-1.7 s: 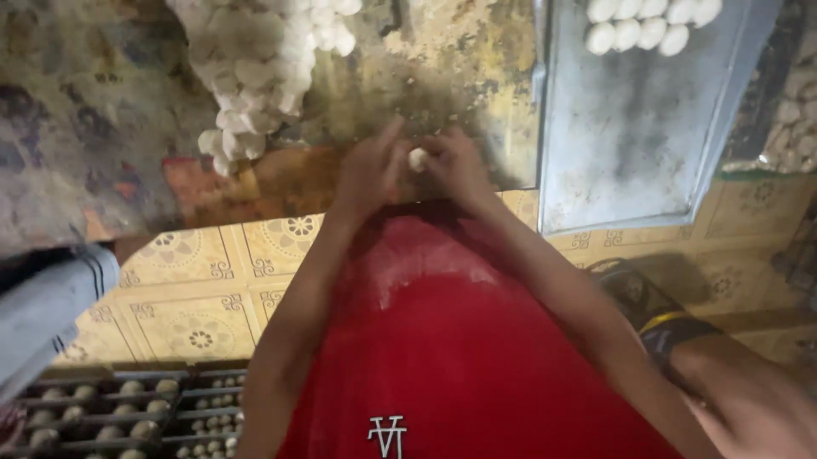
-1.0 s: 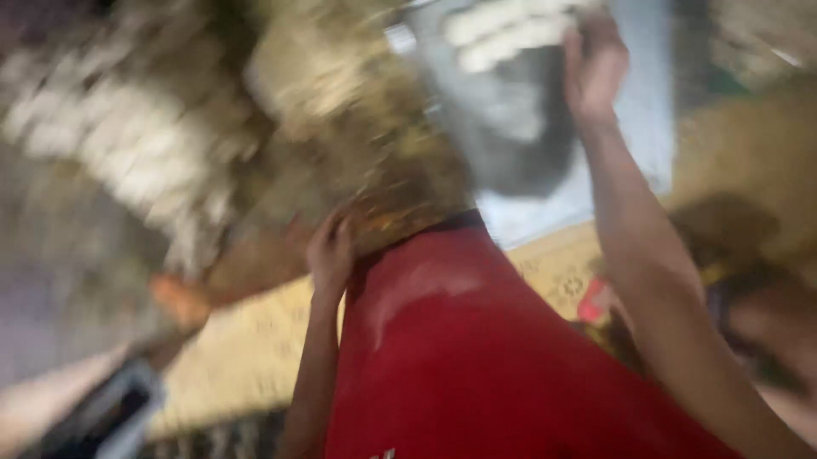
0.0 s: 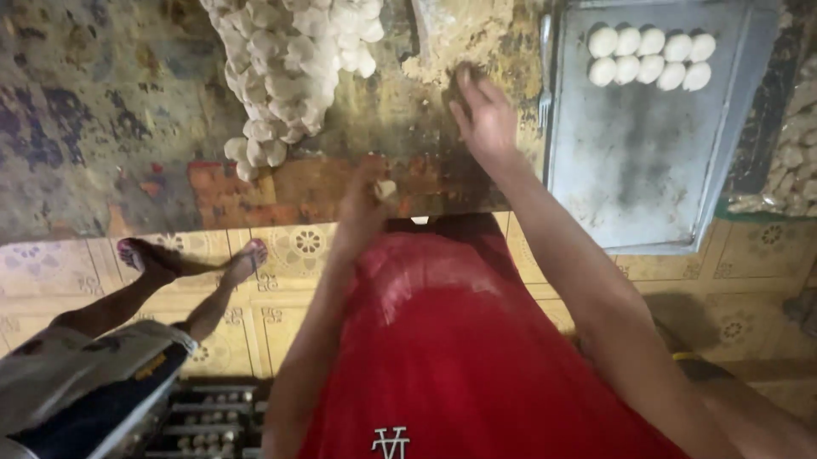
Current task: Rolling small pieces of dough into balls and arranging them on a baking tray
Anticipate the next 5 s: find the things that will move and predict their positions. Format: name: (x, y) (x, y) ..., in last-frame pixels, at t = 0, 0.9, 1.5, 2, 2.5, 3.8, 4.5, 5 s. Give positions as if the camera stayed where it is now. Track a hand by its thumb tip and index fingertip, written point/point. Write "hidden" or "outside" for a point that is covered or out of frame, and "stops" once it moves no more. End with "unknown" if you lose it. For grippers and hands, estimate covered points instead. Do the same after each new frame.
white dough ball: (384, 190) (433, 127) (426, 150) (440, 168) (440, 167) hidden (731, 38) (731, 38)
left hand: (392, 196)/(382, 184) (438, 134)/(432, 129) (430, 162)/(425, 142) (441, 175)/(442, 160) (443, 188)/(440, 154) (289, 151)/(288, 146) (328, 157)/(313, 149) (406, 169)/(393, 145)
right hand: (453, 107)/(458, 86) (445, 164)/(437, 137) (426, 171)/(421, 145) (455, 173)/(447, 172) (447, 172)/(446, 166) (655, 87)/(651, 83) (446, 74)/(450, 58) (446, 73)/(455, 78)

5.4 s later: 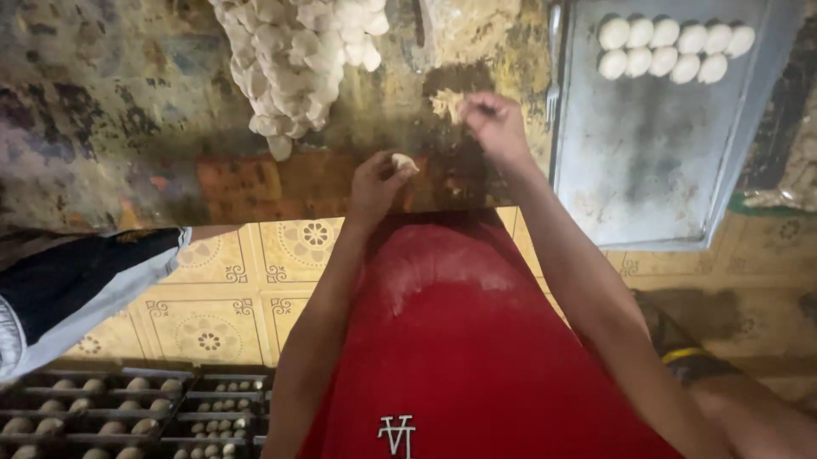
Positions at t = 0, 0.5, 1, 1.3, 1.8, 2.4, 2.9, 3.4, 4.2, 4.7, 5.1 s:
white dough ball: (403, 163) (432, 135) (451, 151) (454, 166) (480, 173) (486, 167) (661, 108) (692, 94) (742, 70) stops
white dough ball: hidden hidden (398, 165) (398, 165) (398, 165) (398, 165) (398, 165) hidden hidden (402, 201) (403, 175)
left hand: (417, 173)/(401, 152) (437, 144)/(429, 133) (469, 166)/(460, 142) (463, 182)/(461, 159) (487, 179)/(492, 166) (497, 182)/(504, 154) (490, 172)/(498, 153) (463, 162)/(464, 147) (381, 184)/(377, 180) (429, 209)/(419, 189) (419, 186)/(410, 172)
right hand: (460, 111)/(461, 109) (454, 152)/(444, 137) (460, 159)/(458, 143) (464, 175)/(465, 161) (491, 177)/(492, 174) (502, 166)/(505, 163) (705, 110)/(695, 111) (789, 78)/(770, 83) (393, 195)/(392, 174) (461, 135)/(464, 117) (459, 119)/(459, 111)

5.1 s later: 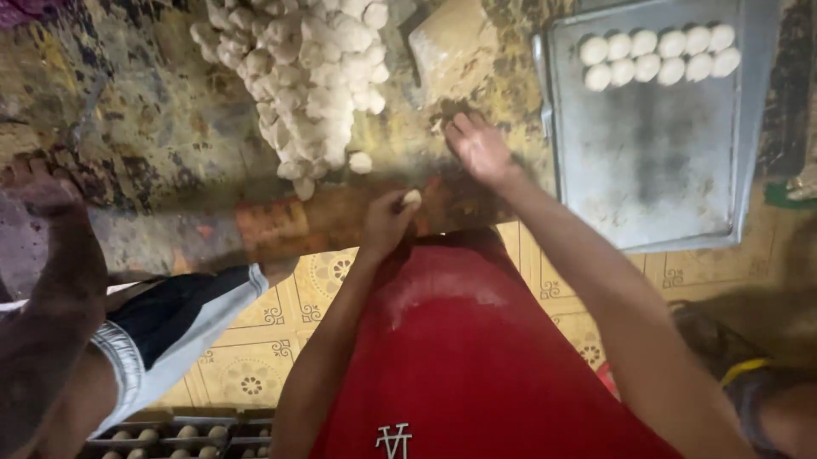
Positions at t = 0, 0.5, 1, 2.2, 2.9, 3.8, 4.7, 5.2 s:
white dough ball: (411, 199) (400, 205) (425, 195) (437, 172) hidden (488, 188) (609, 125) (609, 125)
white dough ball: (360, 162) (360, 162) (360, 162) (360, 162) (360, 162) (360, 162) (348, 145) (405, 211)
left hand: (423, 205)/(414, 193) (394, 212)/(393, 199) (426, 197)/(421, 191) (438, 181)/(436, 163) (489, 173)/(488, 164) (475, 164)/(479, 146) (375, 162)/(372, 161) (409, 210)/(407, 198)
right hand: (452, 141)/(451, 133) (436, 148)/(440, 150) (462, 148)/(464, 149) (434, 178)/(430, 164) (500, 184)/(496, 175) (511, 179)/(513, 170) (478, 152)/(476, 133) (457, 99)/(456, 95)

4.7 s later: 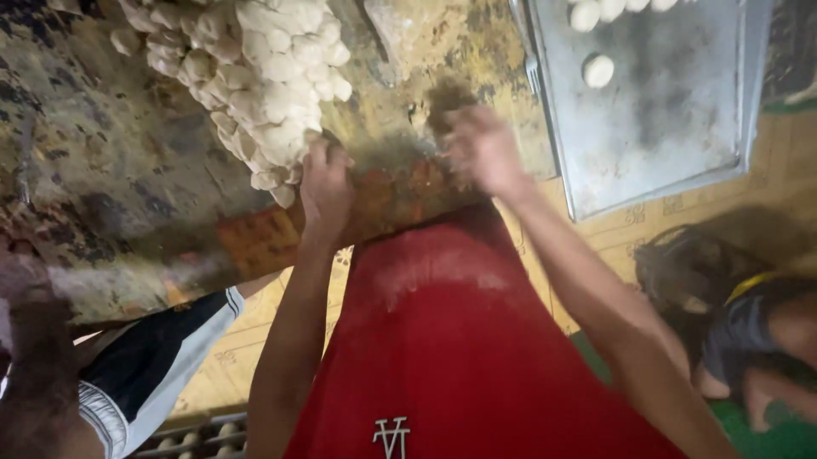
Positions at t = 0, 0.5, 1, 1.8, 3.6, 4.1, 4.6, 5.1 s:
white dough ball: (314, 140) (392, 201) (410, 154) (426, 140) (619, 83) (610, 85) stops
tan block of filling: (421, 28) (421, 28) (421, 28) (421, 28) (421, 28) (421, 28) (421, 28) outside
left hand: (345, 162)/(343, 161) (394, 206)/(389, 192) (413, 158)/(405, 154) (429, 156)/(420, 137) (480, 148)/(486, 131) (449, 166)/(434, 130) (419, 114)/(423, 111) outside
right hand: (458, 134)/(452, 112) (424, 74)/(423, 68) (426, 120)/(418, 112) (429, 158)/(417, 132) (639, 92)/(649, 73) (459, 183)/(451, 130) (457, 150)/(449, 115) outside

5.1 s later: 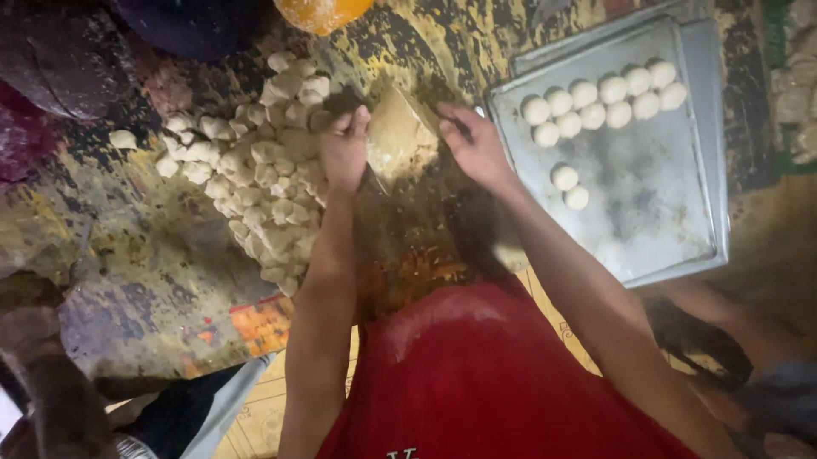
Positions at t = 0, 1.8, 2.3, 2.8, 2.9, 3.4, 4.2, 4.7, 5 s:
tan block of filling: (401, 135) (404, 227) (395, 229) (412, 224) (414, 222) (382, 230) (380, 228) stops
dark dough scraper: hidden outside (474, 112) (497, 250) (495, 251) (420, 204) (408, 192) (391, 181) (455, 124)
left hand: (364, 110)/(364, 113) (400, 272)/(361, 219) (393, 282)/(349, 224) (427, 270)/(376, 194) (425, 268)/(387, 199) (396, 263)/(349, 226) (397, 256)/(346, 223) (389, 249)/(344, 222) (385, 249)/(340, 221)
right hand: (443, 125)/(439, 109) outside outside (504, 251)/(509, 248) (495, 251)/(500, 247) (410, 215)/(417, 212) (420, 177)/(426, 178) (418, 186)/(401, 192) (457, 119)/(461, 122)

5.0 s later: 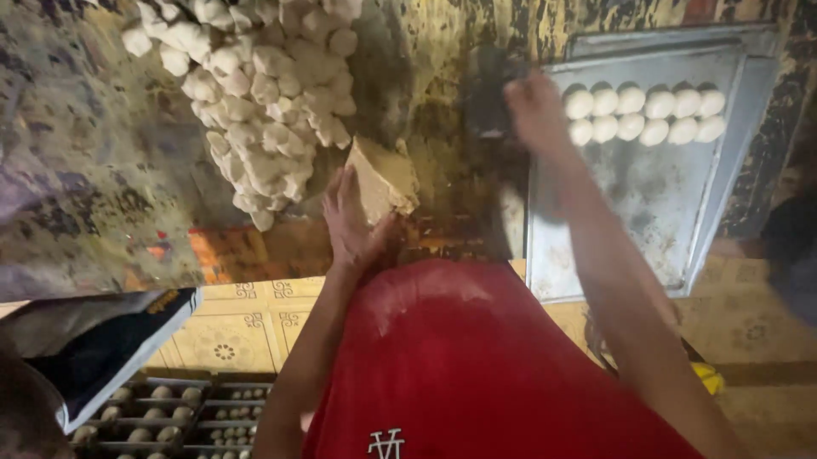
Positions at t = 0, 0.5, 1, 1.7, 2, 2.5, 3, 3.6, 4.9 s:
tan block of filling: (382, 181) (386, 183) (380, 176) (409, 147) (409, 147) (392, 160) (404, 140) (413, 149) (397, 167)
dark dough scraper: (492, 93) (492, 85) (512, 78) (492, 54) (487, 61) (487, 61) (487, 61) (487, 61) hidden
metal fork: hidden hidden hidden (515, 15) (521, 50) (521, 50) (521, 50) (521, 50) hidden
left hand: (392, 215)/(349, 172) (400, 216)/(355, 169) (406, 206)/(352, 172) (314, 153)/(314, 140) (267, 123)/(249, 87) (256, 153)/(223, 116) (383, 195)/(379, 184) (385, 191)/(387, 158) (333, 287)/(332, 265)
right hand: (506, 91)/(506, 96) (514, 89)/(511, 96) (532, 80)/(537, 83) (505, 90)/(516, 59) (472, 186)/(474, 155) (356, 228)/(369, 173) (393, 199)/(395, 168) (415, 206)/(418, 178) (377, 228)/(382, 236)

